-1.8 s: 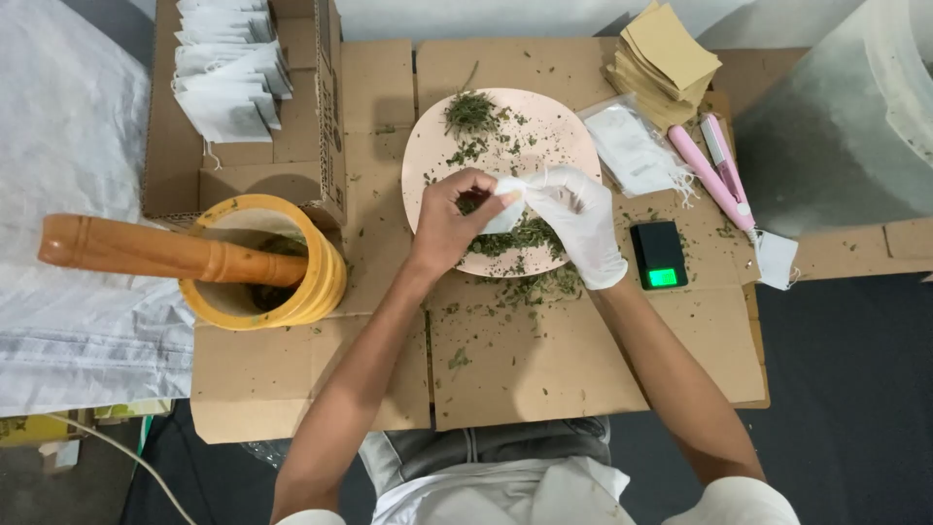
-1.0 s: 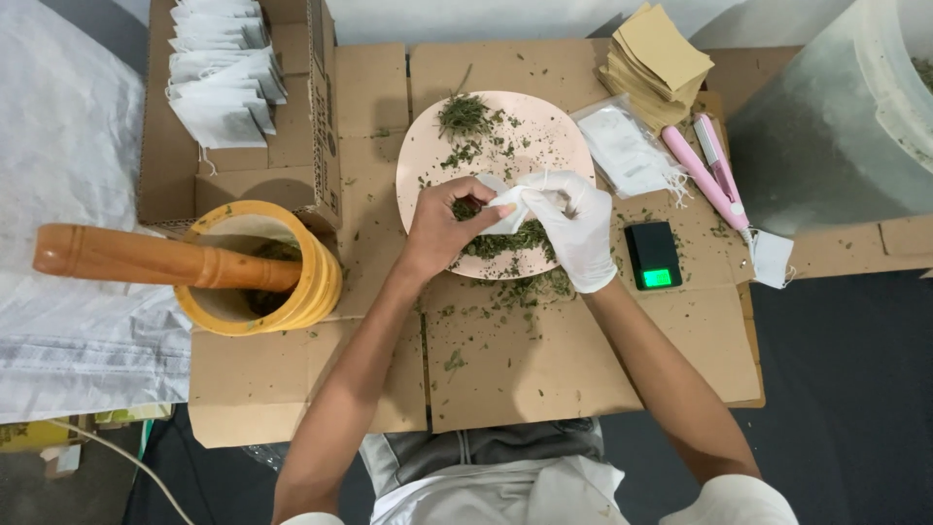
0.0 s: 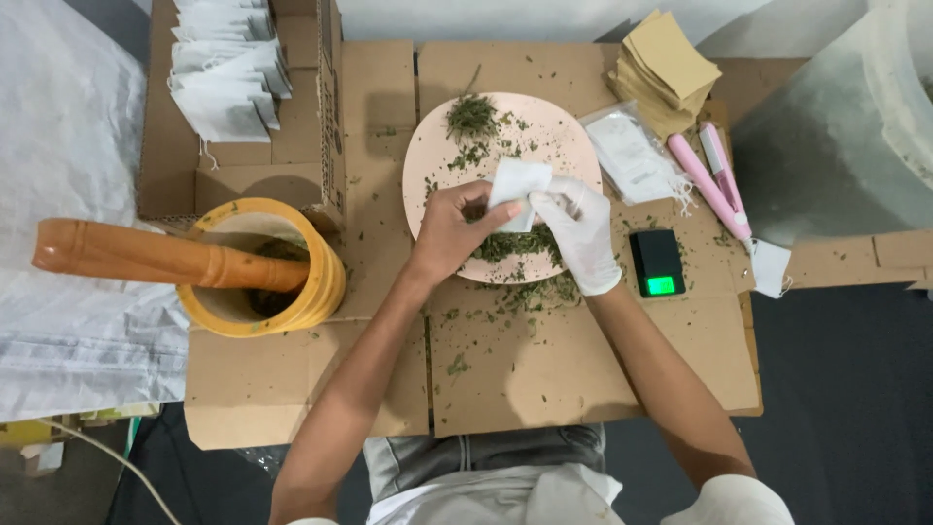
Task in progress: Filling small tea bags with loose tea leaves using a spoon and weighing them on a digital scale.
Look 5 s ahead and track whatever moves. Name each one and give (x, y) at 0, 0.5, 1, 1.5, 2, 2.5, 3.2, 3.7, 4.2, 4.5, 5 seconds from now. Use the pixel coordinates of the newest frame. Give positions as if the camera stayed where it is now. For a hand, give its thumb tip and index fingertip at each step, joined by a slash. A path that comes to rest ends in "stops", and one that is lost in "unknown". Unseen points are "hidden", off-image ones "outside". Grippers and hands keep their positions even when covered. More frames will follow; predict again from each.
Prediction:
small white tea bag: (518, 193) (503, 217) (504, 213) (504, 229) (521, 191) (515, 194) (514, 202) (513, 194) (544, 179) (663, 189) (655, 242)
left hand: (515, 207)/(516, 197) (509, 196)/(515, 194) (509, 198)/(510, 203) (512, 200)/(511, 193) (514, 221)/(508, 215) (517, 221)/(514, 214) (506, 198)/(512, 206) (520, 224)/(515, 195) (518, 208)/(514, 175) (514, 200)/(516, 176) (542, 235)/(548, 201)
right hand: (536, 196)/(535, 189) (524, 204)/(529, 194) (518, 210)/(522, 195) (500, 209)/(503, 182) (539, 195)/(537, 200) (533, 197)/(530, 197) (532, 203)/(534, 205) (535, 198)/(535, 201) (562, 187)/(567, 193) (680, 205)/(687, 201) (672, 252)/(682, 251)

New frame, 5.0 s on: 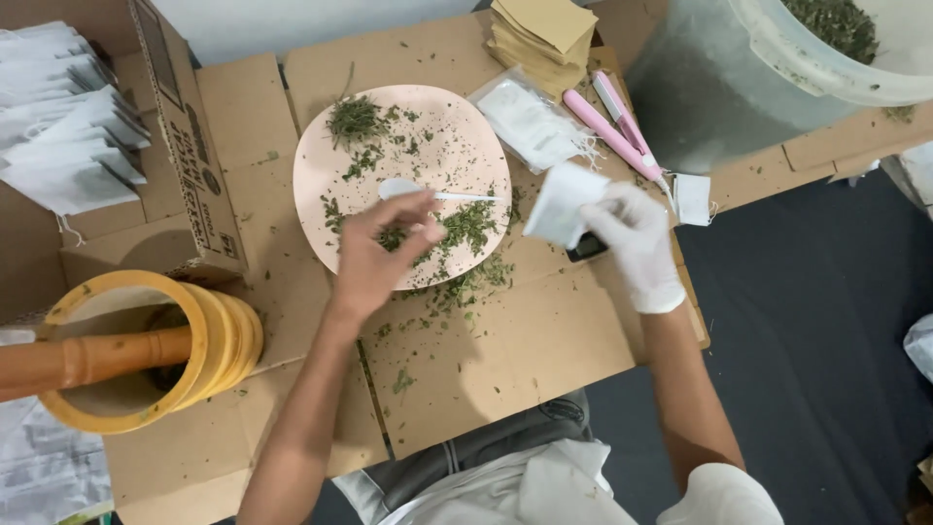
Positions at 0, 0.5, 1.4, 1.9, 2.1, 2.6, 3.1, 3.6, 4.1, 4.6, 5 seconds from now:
small white tea bag: (566, 204) (435, 212) (468, 203) (474, 202) (472, 202) stops
left hand: (440, 231)/(437, 193) (422, 222)/(425, 208) (458, 212)/(465, 194) (458, 207)/(464, 183) (454, 209)/(461, 185) (459, 210)/(467, 187) stops
right hand: (583, 210)/(593, 207) (567, 215)/(576, 185) (588, 257)/(605, 233) (589, 257)/(604, 238) (586, 258)/(603, 236) stops

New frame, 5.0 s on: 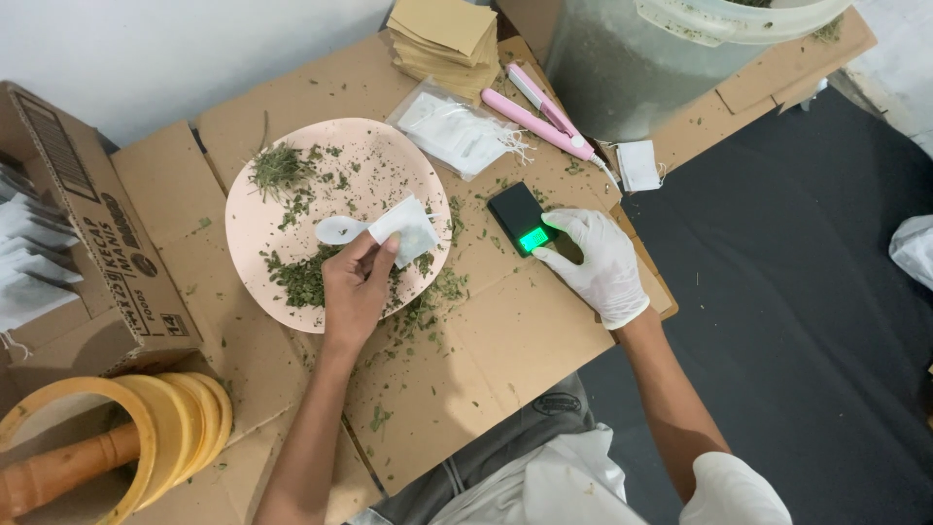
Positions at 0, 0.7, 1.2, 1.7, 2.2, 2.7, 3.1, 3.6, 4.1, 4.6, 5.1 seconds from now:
small white tea bag: (402, 230) (496, 265) (535, 189) (522, 195) (522, 195) (522, 195) (525, 197) (401, 229) (311, 229) (261, 226) (295, 240)
white plastic spoon: (350, 229) (350, 229) (350, 229) (350, 229) (350, 229) (350, 229) (350, 229) (350, 229) (353, 217) (355, 209) (351, 185)
left hand: (390, 237)/(394, 212) (482, 274)/(493, 267) (463, 263)/(467, 233) (460, 264)/(467, 237) (457, 265)/(465, 241) (458, 265)/(466, 242) (460, 267)/(468, 247) (379, 255)/(310, 199) (282, 238)/(306, 226) (288, 239)/(238, 202) (316, 252)/(289, 211)
right hand: (531, 249)/(543, 219) (497, 287)/(507, 250) (539, 188)/(552, 191) (551, 182)/(566, 170) (570, 177)/(576, 170) (569, 179)/(573, 175) (540, 175)/(552, 184) (421, 206)/(425, 186) (332, 204)/(332, 187) (376, 212)/(380, 202) (383, 184)/(374, 175)

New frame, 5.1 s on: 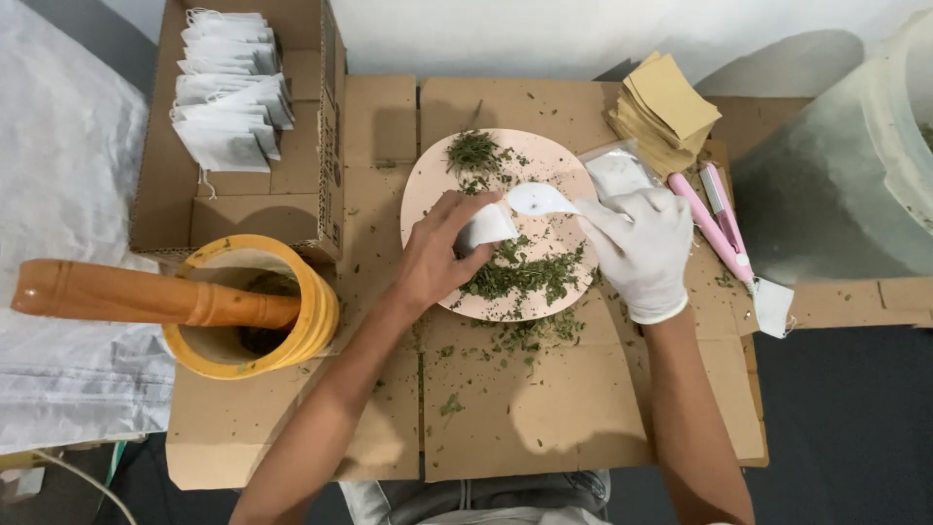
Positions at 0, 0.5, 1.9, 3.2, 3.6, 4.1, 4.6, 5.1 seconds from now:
small white tea bag: (488, 225) (479, 224) (487, 221) (486, 225) (485, 227) (482, 226) (467, 212) (470, 206)
white plastic spoon: (566, 206) (556, 217) (531, 231) (529, 232) (527, 232) (528, 235) (545, 223) (537, 217)
left hand: (490, 242)/(493, 199) (477, 237)/(490, 197) (466, 210)/(473, 194) (463, 207)/(476, 198) (461, 207)/(474, 197) (458, 207)/(466, 197) (433, 190)/(445, 190) (459, 201)/(456, 183)
right hand: (580, 216)/(577, 205) (577, 229)/(573, 224) (533, 236)/(529, 229) (535, 236)/(535, 232) (535, 239)/(534, 233) (532, 241)/(531, 231) (549, 232)/(549, 223) (541, 226)/(544, 220)

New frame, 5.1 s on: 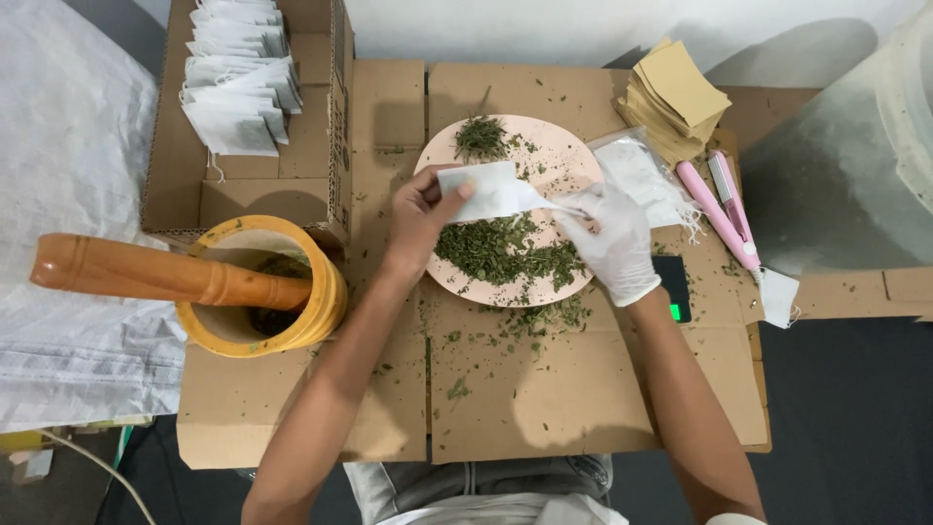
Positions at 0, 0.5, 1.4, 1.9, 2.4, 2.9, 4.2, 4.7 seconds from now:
small white tea bag: (478, 191) (518, 213) (523, 243) (513, 245) (520, 226) (534, 227) (685, 272) (685, 272)
white plastic spoon: (545, 203) (529, 207) (502, 216) stops
left hand: (467, 186)/(464, 168) (506, 224)/(507, 204) (528, 239)/(528, 236) (523, 246)/(525, 243) (527, 248)/(528, 227) (514, 234)/(529, 227) (510, 219)/(525, 214) (509, 218)/(523, 219)
right hand: (549, 212)/(552, 206) (536, 217)/(541, 219) (531, 230)/(534, 222) (529, 229)/(533, 226) (554, 210)/(550, 213) (566, 219)/(564, 216) (748, 285)/(751, 277) (739, 286)/(743, 276)

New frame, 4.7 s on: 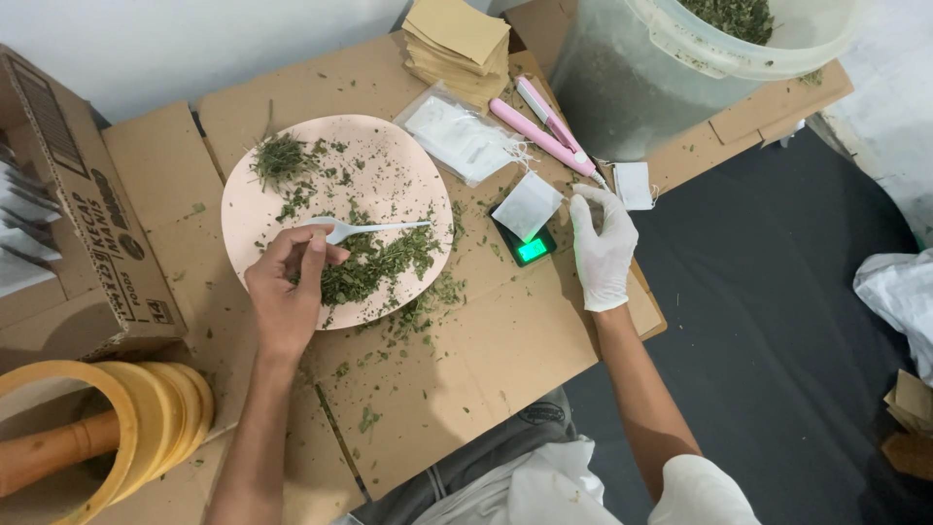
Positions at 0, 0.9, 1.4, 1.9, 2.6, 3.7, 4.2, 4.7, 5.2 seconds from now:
small white tea bag: (526, 206) (511, 192) (338, 247) (180, 158) outside outside outside outside outside
left hand: (314, 238)/(334, 231) (311, 241)/(332, 233) (323, 245)/(330, 250) (298, 250)/(302, 226) (358, 257)/(350, 259) (352, 267)/(340, 262) (348, 274)/(334, 264) (354, 273)/(341, 258) (332, 247)/(327, 232)
right hand: (575, 198)/(575, 188) (530, 180)/(530, 176) (350, 228)/(352, 212) (220, 173)/(221, 156) outside outside (14, 291)/outside outside (341, 246)/(328, 228)

